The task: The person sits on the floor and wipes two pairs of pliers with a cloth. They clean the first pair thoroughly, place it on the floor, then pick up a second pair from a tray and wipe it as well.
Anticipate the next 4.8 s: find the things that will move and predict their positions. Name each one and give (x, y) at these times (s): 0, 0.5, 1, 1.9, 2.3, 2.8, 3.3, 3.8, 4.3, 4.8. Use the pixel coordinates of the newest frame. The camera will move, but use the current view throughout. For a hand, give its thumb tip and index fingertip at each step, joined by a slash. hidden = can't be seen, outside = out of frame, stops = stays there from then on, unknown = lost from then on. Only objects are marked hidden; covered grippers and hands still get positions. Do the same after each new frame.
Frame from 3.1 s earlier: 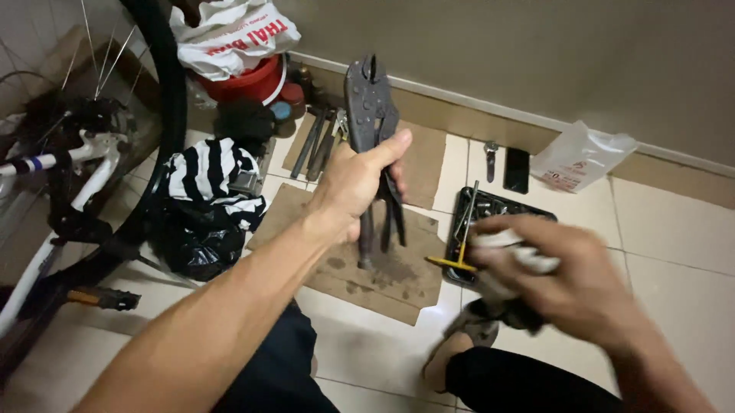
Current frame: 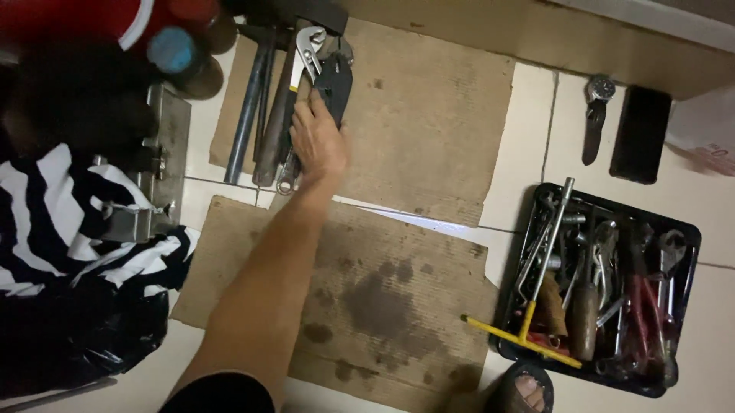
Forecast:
black locking pliers: (330, 101) (335, 111) (337, 109) (379, 128) stops
black and white striped rag: hidden hidden outside outside (659, 398) (614, 372) (611, 366) outside (646, 371) (637, 380)
red-handled pliers: (641, 287) (641, 287) (641, 287) (641, 287) (641, 287) (635, 286) (639, 289) (685, 327) (719, 317) (728, 318)
left hand: (344, 127)/(312, 92) (344, 135)/(322, 104) (340, 137)/(324, 122) (508, 385)/(485, 360) outside outside outside outside outside outside

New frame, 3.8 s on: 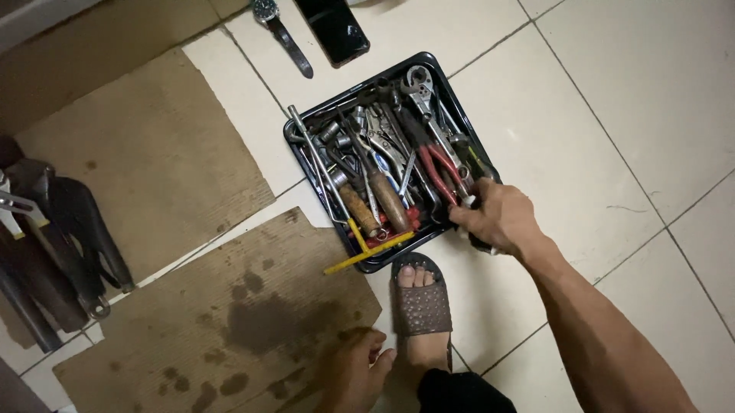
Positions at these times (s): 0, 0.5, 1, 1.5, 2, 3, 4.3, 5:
silver locking pliers: (388, 143) (388, 143) (388, 143) (388, 143) (379, 140) (405, 145) hidden hidden
black and white striped rag: (478, 229) (439, 208) (443, 217) (435, 227) (434, 224) (458, 203) hidden hidden
red-handled pliers: (431, 155) (422, 137) (415, 138) (415, 138) (415, 138) (415, 138) (415, 138) hidden
left hand: (392, 351)/(387, 348) (391, 352)/(385, 343) (380, 351)/(376, 355) (378, 354)/(375, 355) (376, 357)/(370, 354) (372, 354)/(370, 350) unknown
right hand: (452, 210)/(468, 206) (430, 172)/(412, 167) (429, 196)/(442, 196) (406, 182)/(417, 189) (400, 178)/(406, 178) (423, 165)/(438, 168) unknown

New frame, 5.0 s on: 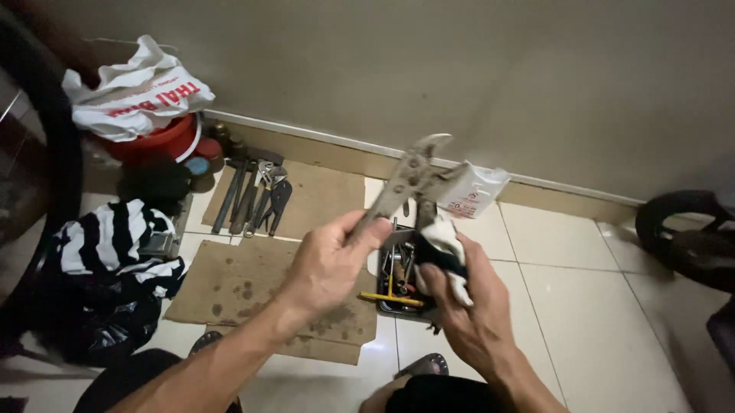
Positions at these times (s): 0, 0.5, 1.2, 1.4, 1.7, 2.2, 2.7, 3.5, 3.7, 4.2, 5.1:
silver locking pliers: (408, 201) (423, 195) (400, 192) (394, 191) (379, 191) (412, 207) (414, 208) (429, 218) (424, 218) stops
black and white striped rag: (442, 255) (457, 217) (427, 275) (432, 267) (422, 237) (428, 254) (446, 242) (456, 225) (449, 230) (448, 234) (451, 224)
left hand: (382, 227)/(388, 235) (401, 225)/(411, 228) (361, 213)/(384, 222) (364, 208)/(385, 208) (359, 201)/(370, 216) (387, 220)/(388, 246) (392, 227)/(390, 257) (403, 239)/(399, 260) (399, 241)/(394, 263) (398, 237)/(394, 263) (400, 233)/(395, 256)
right hand: (431, 270)/(441, 234) (430, 218)/(438, 213) (434, 259)/(417, 297) (405, 260)/(399, 259) (405, 244)/(409, 225) (394, 222)/(400, 235) (462, 178)/(448, 197) (446, 185)/(429, 231) (439, 191)/(429, 219) (432, 213)/(431, 222) (439, 203)/(444, 213)

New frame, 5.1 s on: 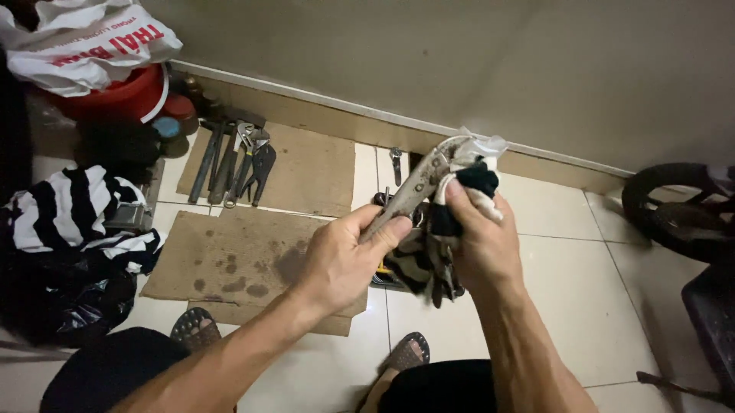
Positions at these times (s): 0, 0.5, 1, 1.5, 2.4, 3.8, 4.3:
silver locking pliers: (425, 195) (430, 208) (415, 228) (409, 215) (389, 195) (396, 193) (392, 181)
black and white striped rag: (459, 206) (478, 217) (473, 207) (458, 202) (419, 212) (417, 229) (473, 186)
left hand: (404, 218)/(397, 242) (415, 245)/(405, 208) (394, 240)/(389, 296) (397, 215)/(425, 272) (381, 198)/(406, 251) (389, 200)/(405, 257) (376, 190)/(397, 250)
right hand: (447, 182)/(451, 194) (484, 178)/(471, 199) (441, 217)/(462, 170) (440, 200)/(447, 169) (410, 218)/(433, 166) (434, 216)/(411, 198) (471, 178)/(485, 160)

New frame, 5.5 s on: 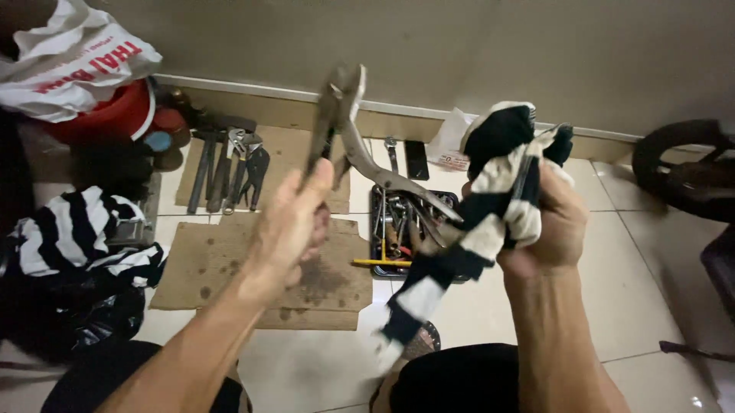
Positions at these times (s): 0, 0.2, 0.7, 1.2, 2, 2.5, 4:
silver locking pliers: (347, 143) (327, 128) (375, 145) (358, 137) (369, 147) (318, 182) (402, 203)
black and white striped rag: (494, 195) (505, 171) (399, 221) (405, 259) (415, 260) (368, 253) (430, 200)
left hand: (330, 155)/(324, 195) (323, 153)/(312, 181) (364, 193)/(337, 209) (344, 178)/(313, 200) (352, 184)/(335, 181) (348, 176)/(352, 188) (375, 232)/(360, 262)
right hand: (509, 185)/(488, 165) (533, 166)/(497, 150) (395, 214)/(405, 204) (402, 230)/(405, 215) (401, 226)/(398, 228) (361, 231)/(356, 225) (421, 177)/(409, 199)

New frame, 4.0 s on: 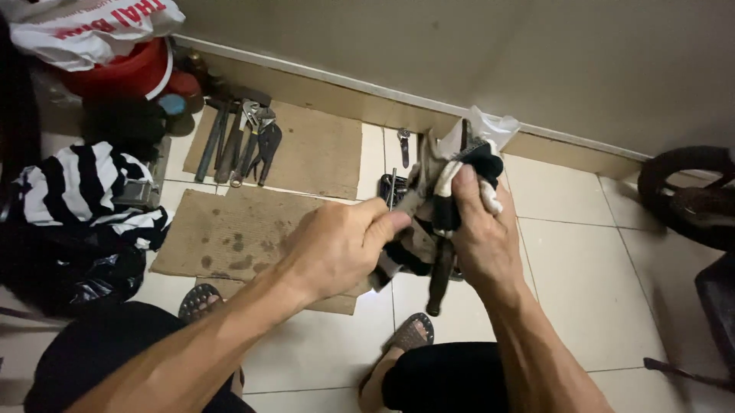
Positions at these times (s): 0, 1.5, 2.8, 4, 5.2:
silver locking pliers: (431, 189) (427, 185) (432, 215) (406, 179) (396, 171)
black and white striped rag: (459, 189) (449, 200) (470, 188) (423, 224) (413, 216)
left hand: (402, 215)/(380, 244) (395, 212)/(372, 249) (397, 234)/(383, 261) (375, 191)/(358, 224) (368, 194)/(352, 229)
right hand: (455, 165)/(436, 186) (429, 174)/(428, 181) (452, 166)/(480, 154) (413, 212)/(416, 209) (402, 201)/(396, 211)

